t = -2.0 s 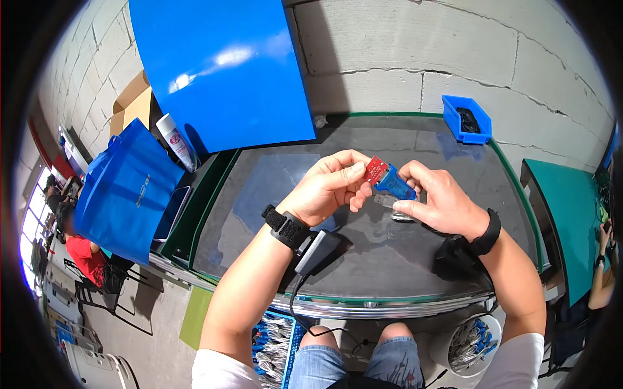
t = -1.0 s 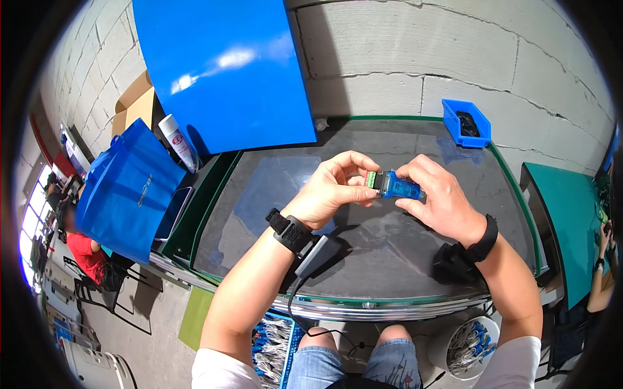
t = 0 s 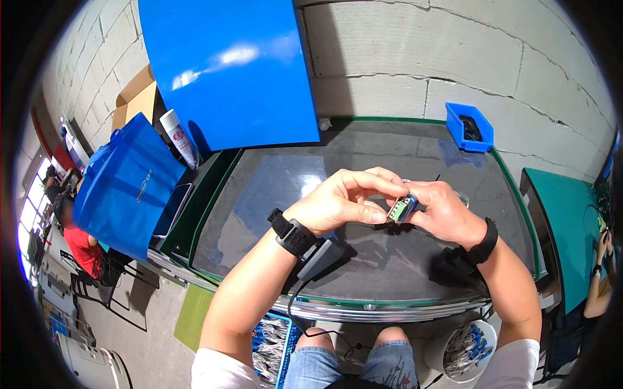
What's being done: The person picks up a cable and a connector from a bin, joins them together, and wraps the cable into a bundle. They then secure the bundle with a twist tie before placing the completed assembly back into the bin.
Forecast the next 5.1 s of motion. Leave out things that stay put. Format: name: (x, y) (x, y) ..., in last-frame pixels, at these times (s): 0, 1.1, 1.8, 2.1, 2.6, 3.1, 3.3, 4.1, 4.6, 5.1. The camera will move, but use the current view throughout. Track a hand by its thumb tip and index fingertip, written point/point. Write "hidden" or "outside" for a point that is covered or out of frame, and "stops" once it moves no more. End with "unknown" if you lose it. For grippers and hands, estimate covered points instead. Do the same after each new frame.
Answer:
silver USB cable with blue serial plug: (412, 205) (403, 194) (439, 167) (411, 196) (411, 197) (424, 198) (423, 199) (412, 195) (408, 203) (406, 194)
red adapter board with green terminals: (399, 209) (377, 186) (311, 145) (374, 182) (383, 187) (383, 190) (383, 190) (386, 186) (386, 197) (384, 185)
left hand: (384, 222)/(403, 190) (376, 177)/(380, 178) (315, 139)/(326, 143) (364, 172)/(374, 159) (380, 192)/(381, 171) (374, 185)/(381, 165) (373, 185)/(383, 166) (382, 189)/(379, 173) (384, 197)/(381, 187) (380, 178)/(379, 170)
right hand: (401, 216)/(395, 199) (405, 205)/(409, 190) (432, 182)/(438, 169) (410, 206)/(410, 186) (408, 211)/(406, 189) (415, 207)/(415, 191) (416, 207)/(415, 191) (409, 207)/(405, 181) (406, 213)/(402, 189) (405, 210)/(405, 182)

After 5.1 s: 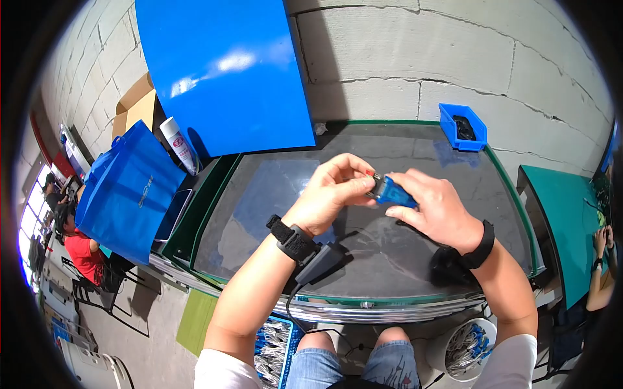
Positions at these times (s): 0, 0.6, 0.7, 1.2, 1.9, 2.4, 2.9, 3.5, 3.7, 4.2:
silver USB cable with blue serial plug: (397, 194) (385, 175) (390, 187) (402, 191) (373, 201) (358, 183) (358, 185) (363, 191) (363, 188) (371, 191)
red adapter board with green terminals: (375, 185) (342, 146) (331, 154) (326, 157) (357, 136) (320, 123) (320, 122) (344, 118) (344, 119) (333, 119)
left hand: (370, 178)/(369, 171) (355, 160)/(356, 145) (361, 168)/(364, 154) (351, 171)/(359, 152) (382, 190)/(391, 188) (369, 178)/(371, 174) (371, 185)/(366, 176) (382, 195)/(377, 183) (382, 197)/(377, 180) (381, 187)/(384, 170)
right hand: (396, 209)/(396, 181) (400, 185)/(398, 183) (397, 186)/(391, 188) (413, 179)/(392, 186) (402, 176)/(402, 153) (410, 175)/(413, 172) (411, 182)/(406, 169) (412, 175)/(413, 183) (416, 167)/(410, 177) (394, 184)/(387, 180)

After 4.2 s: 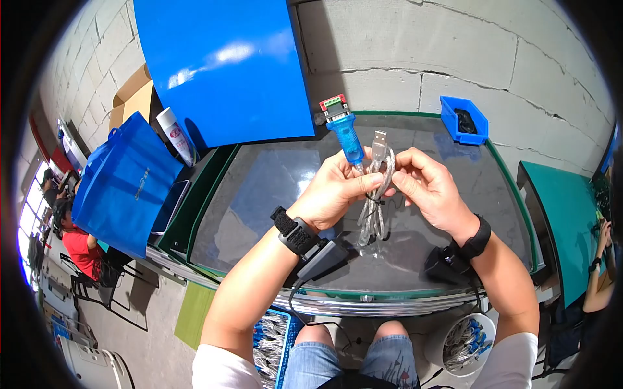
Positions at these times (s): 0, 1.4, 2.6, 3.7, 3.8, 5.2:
silver USB cable with blue serial plug: (373, 181) (332, 154) (341, 163) (357, 172) (357, 174) (389, 177)
red adapter board with green terminals: (335, 107) (270, 178) (295, 157) (269, 157) (269, 156) (418, 126)
left hand: (384, 177)/(387, 160) (373, 172)/(360, 155) (378, 181)/(366, 163) (370, 164)/(383, 155) (374, 173)/(387, 157) (395, 195)/(403, 183)
right hand: (396, 174)/(390, 171) (387, 194)/(394, 189) (383, 212)/(392, 200) (394, 189)/(384, 192) (395, 196)/(385, 198) (405, 173)/(403, 163)

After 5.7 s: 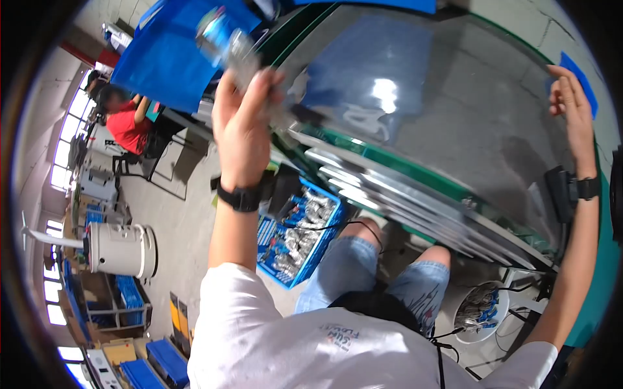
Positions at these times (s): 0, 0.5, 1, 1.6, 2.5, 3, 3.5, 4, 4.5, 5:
silver USB cable with blue serial plug: (238, 56) (274, 229) (297, 226) (306, 223) hidden hidden hidden hidden hidden hidden
silver USB cable with blue serial plug: hidden hidden hidden hidden hidden (537, 313) hidden (552, 77) (552, 80) (547, 94)
red adapter board with green terminals: hidden hidden hidden hidden hidden hidden (588, 97) (541, 49) (538, 60) (537, 62)
left hand: (262, 77)/(265, 72) (281, 234)/(275, 236) (305, 234)/(302, 231) (295, 224)/(295, 222) (290, 174)/(292, 163) (464, 157)/(477, 128) (583, 66)/(581, 89) (534, 35)/(534, 37) (537, 47)/(537, 46) (539, 52)/(535, 31)
right hand: (561, 77)/(547, 68) (544, 90)/(537, 95) (550, 86)/(541, 94) (554, 89)/(544, 90) (473, 296)/(475, 293) (533, 335)/(535, 329) unknown

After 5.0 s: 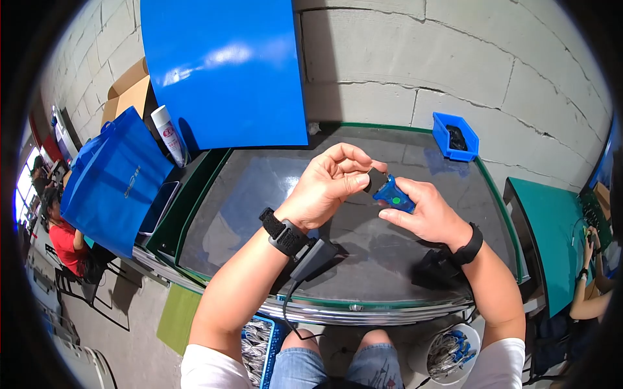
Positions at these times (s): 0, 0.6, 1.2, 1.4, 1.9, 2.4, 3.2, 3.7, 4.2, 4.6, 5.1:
silver USB cable with blue serial plug: (395, 196) (396, 193) (407, 195) (407, 200) (406, 197) (398, 191) (404, 184) (401, 184) stops
red adapter board with green terminals: (375, 181) (376, 176) (387, 203) (388, 208) (387, 203) (379, 183) (322, 143) (363, 174) (368, 182) (368, 184) (375, 183)
left hand: (368, 179)/(366, 157) (372, 184)/(376, 164) (379, 227)/(395, 183) (378, 231)/(397, 188) (378, 228)/(393, 185) (376, 205)/(382, 164) (322, 143)/(324, 132) (351, 165)/(365, 153) (356, 171)/(370, 162) (360, 175)/(373, 165) (368, 181)/(368, 160)
right hand: (386, 214)/(389, 197) (399, 199)/(389, 192) (393, 207)/(393, 186) (394, 210)/(392, 188) (393, 209)/(393, 187) (396, 203)/(395, 177) (406, 194)/(406, 175) (401, 197)/(398, 171) (399, 199)/(396, 173) stops

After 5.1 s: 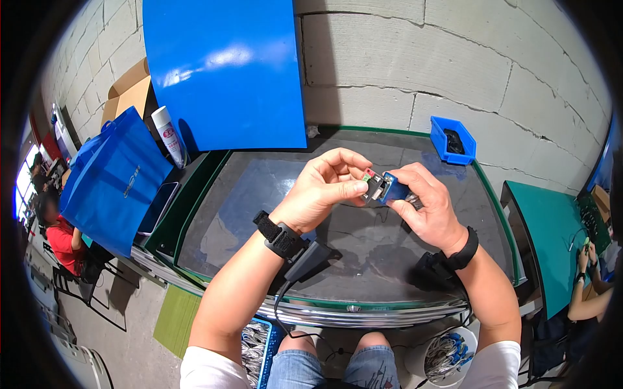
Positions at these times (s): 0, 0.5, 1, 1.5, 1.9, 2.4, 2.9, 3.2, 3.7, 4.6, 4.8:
silver USB cable with blue serial plug: (396, 191) (392, 189) (390, 190) (386, 178) (399, 197) (384, 189) (379, 198) (371, 189) stops
red adapter board with green terminals: (373, 185) (369, 179) (369, 180) (337, 156) (365, 128) (388, 125) (318, 134) (348, 172) (296, 159) (291, 152) (295, 156)
left hand: (365, 183)/(366, 163) (368, 184)/(364, 164) (372, 190)/(369, 165) (351, 159)/(351, 149) (378, 195)/(380, 170) (379, 210)/(388, 183) (378, 202)/(374, 187) (377, 201)/(366, 189) (370, 195)/(356, 183) (365, 191)/(356, 178) (370, 192)/(367, 178)
right hand: (394, 202)/(392, 176) (393, 202)/(391, 177) (391, 201)/(389, 179) (403, 178)/(406, 161) (404, 171)/(406, 168) (399, 182)/(397, 171) (404, 187)/(398, 173) (392, 196)/(387, 173) (389, 189)/(393, 185) (391, 197)/(388, 177) (390, 198)/(387, 181)

